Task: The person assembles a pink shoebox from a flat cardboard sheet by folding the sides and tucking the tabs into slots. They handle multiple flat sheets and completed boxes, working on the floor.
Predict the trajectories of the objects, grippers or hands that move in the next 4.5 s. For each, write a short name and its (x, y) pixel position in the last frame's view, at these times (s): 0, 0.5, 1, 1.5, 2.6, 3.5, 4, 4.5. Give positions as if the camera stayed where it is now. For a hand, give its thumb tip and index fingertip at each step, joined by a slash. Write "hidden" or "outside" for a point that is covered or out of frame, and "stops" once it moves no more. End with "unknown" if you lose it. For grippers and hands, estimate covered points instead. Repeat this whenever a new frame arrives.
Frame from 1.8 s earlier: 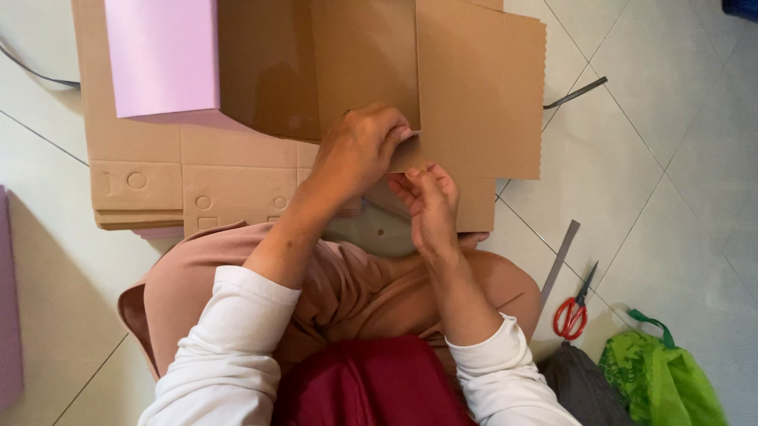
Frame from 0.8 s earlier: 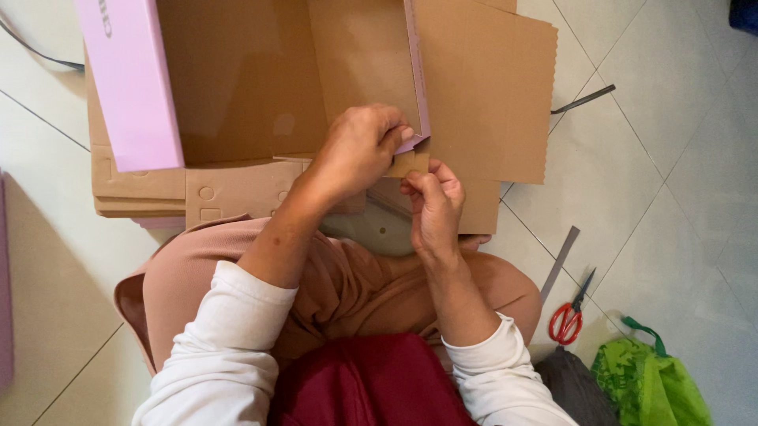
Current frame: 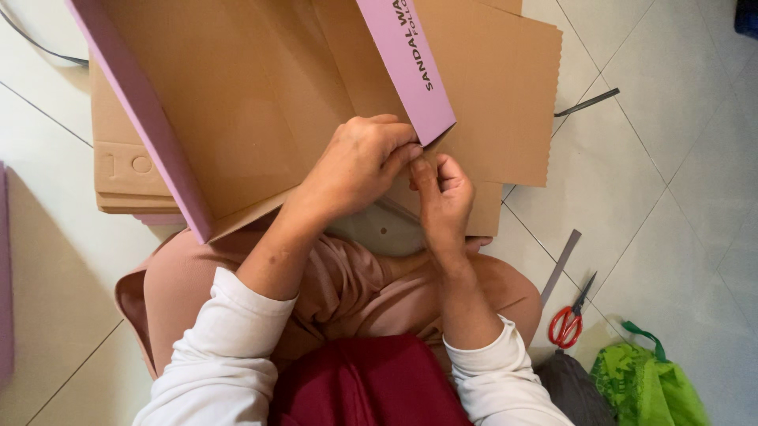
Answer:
pink cardboard shoebox: (272, 95) (273, 89) (272, 89) (277, 84) (281, 85) (287, 85) (289, 85) (295, 87)
left hand: (415, 148)/(417, 140) (412, 147)/(403, 145) (410, 155)/(412, 147) (410, 146)/(417, 135) (392, 152)/(402, 139) (399, 154)/(414, 137) (392, 149)/(402, 136) (405, 159)/(410, 148)
right hand: (419, 165)/(414, 167) (412, 155)/(416, 170) (412, 157)/(416, 171) (420, 155)/(423, 164) (402, 168)/(409, 173) (429, 166)/(427, 143) (416, 175)/(433, 166) (414, 163)/(421, 174)

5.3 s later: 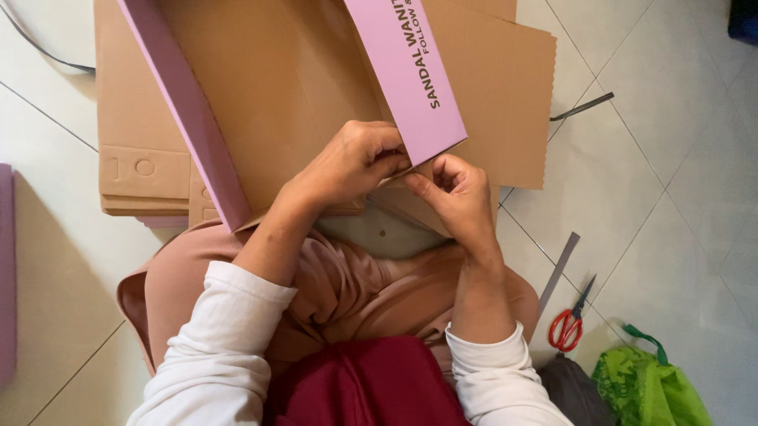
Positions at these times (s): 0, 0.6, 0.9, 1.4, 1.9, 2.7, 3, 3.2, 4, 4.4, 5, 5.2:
pink cardboard shoebox: (298, 92) (301, 91) (305, 91) (325, 91) (400, 86) (403, 101) (412, 103) (416, 101) stops
left hand: (407, 161)/(413, 151) (410, 155)/(415, 142) (410, 159)/(411, 155) (418, 179)/(434, 150) (400, 173)/(406, 172) (386, 176)/(390, 172) (390, 180)/(393, 181) (392, 181)/(393, 180) (392, 182)/(397, 182) (395, 176)/(405, 167) (387, 179)/(388, 177) (387, 177)/(388, 175)
right hand: (410, 178)/(419, 183) (420, 178)/(440, 164) (422, 181)/(416, 165) (430, 160)/(452, 153) (426, 176)/(420, 147) (414, 184)/(416, 180) (408, 183)/(414, 182) (410, 183)/(415, 181) (411, 185)/(409, 181) (411, 181)/(410, 176) (401, 189)/(408, 186) (401, 188)/(408, 185)

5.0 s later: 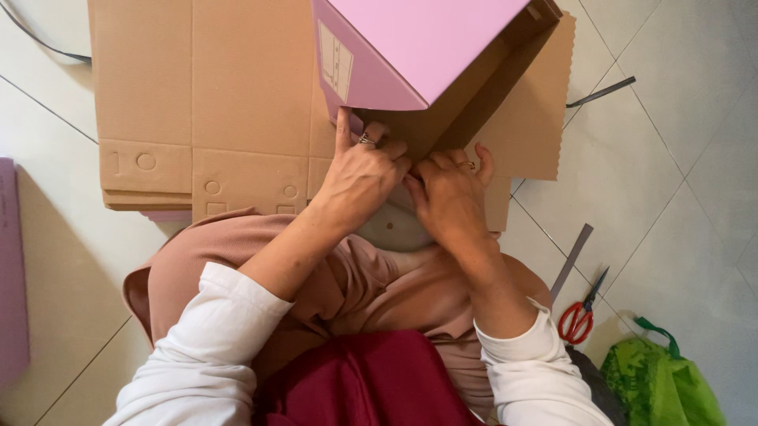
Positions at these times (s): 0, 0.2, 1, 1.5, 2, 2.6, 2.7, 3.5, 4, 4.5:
pink cardboard shoebox: (426, 85) (429, 87) (437, 89) (449, 74) (424, 65) (521, 59) (517, 61) (522, 66) (523, 71) (506, 62)
left hand: (394, 170)/(395, 168) (395, 168)/(396, 166) (401, 168)/(400, 163) (369, 124)/(390, 108) (365, 120)/(379, 115) (411, 153)/(407, 114) (408, 150)/(408, 117) (417, 156)/(413, 141) (413, 160)/(415, 146) (419, 152)/(414, 145)
right hand: (409, 180)/(416, 177) (409, 179)/(417, 176) (407, 177)/(420, 174) (415, 160)/(424, 120) (422, 149)/(415, 142) (432, 146)/(438, 142) (432, 151)/(440, 146) (450, 134)/(446, 125) (452, 139)/(452, 120) (449, 160)/(445, 137)

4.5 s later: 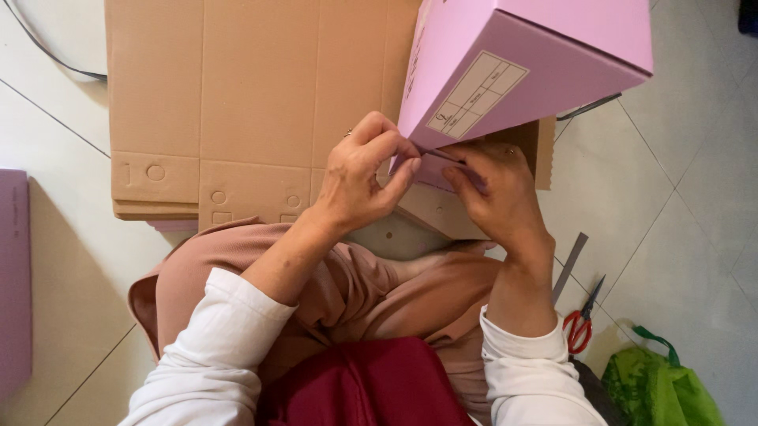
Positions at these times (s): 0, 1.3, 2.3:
pink cardboard shoebox: (497, 77) (438, 77) (476, 91)
left hand: (416, 162)/(412, 156) (385, 158)/(400, 150) (400, 163)/(401, 156)
right hand: (445, 170)/(442, 148) (434, 156)/(433, 152) (446, 165)/(417, 176)

